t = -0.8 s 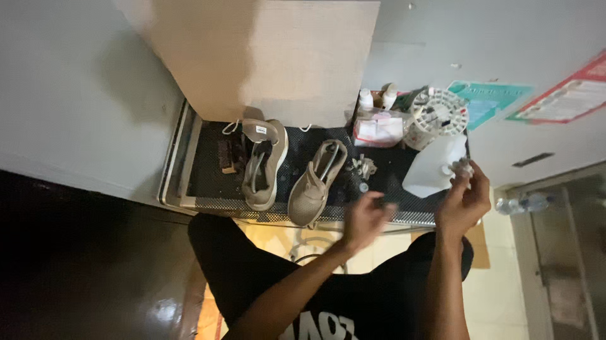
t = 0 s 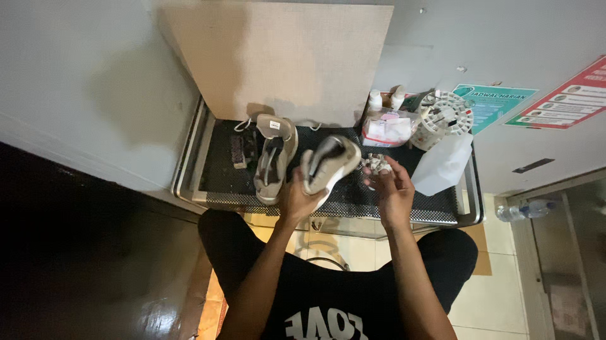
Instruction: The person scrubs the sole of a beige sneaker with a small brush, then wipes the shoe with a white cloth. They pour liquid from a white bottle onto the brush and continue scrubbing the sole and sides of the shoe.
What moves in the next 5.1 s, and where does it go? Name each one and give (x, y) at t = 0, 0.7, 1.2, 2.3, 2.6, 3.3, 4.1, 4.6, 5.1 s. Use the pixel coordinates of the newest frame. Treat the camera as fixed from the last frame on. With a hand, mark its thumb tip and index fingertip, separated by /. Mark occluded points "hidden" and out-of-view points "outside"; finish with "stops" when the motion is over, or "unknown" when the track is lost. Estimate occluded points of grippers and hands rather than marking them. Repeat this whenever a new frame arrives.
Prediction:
beige sneaker with white sole: (330, 167) (325, 133) (315, 129) (317, 132) (318, 136) (311, 133) (295, 136) (300, 134) (309, 133)
small crumpled whitish cloth: (378, 166) (327, 178) (325, 184) (333, 147) (335, 171) (350, 140) (325, 143) (326, 135) (311, 159)
left hand: (323, 196)/(303, 175) (301, 148)/(331, 145) (299, 153)/(332, 149) (302, 143)/(323, 140) (303, 146)/(323, 145) (306, 167)/(318, 159) (292, 171)/(301, 171) (291, 161)/(309, 156) (305, 160)/(313, 157)
right hand: (383, 175)/(386, 163) (329, 196)/(323, 183) (325, 203)/(320, 194) (334, 161)/(334, 150) (330, 184)/(336, 175) (351, 150)/(354, 156) (324, 155)/(328, 156) (326, 149)/(332, 148) (314, 175)/(320, 176)

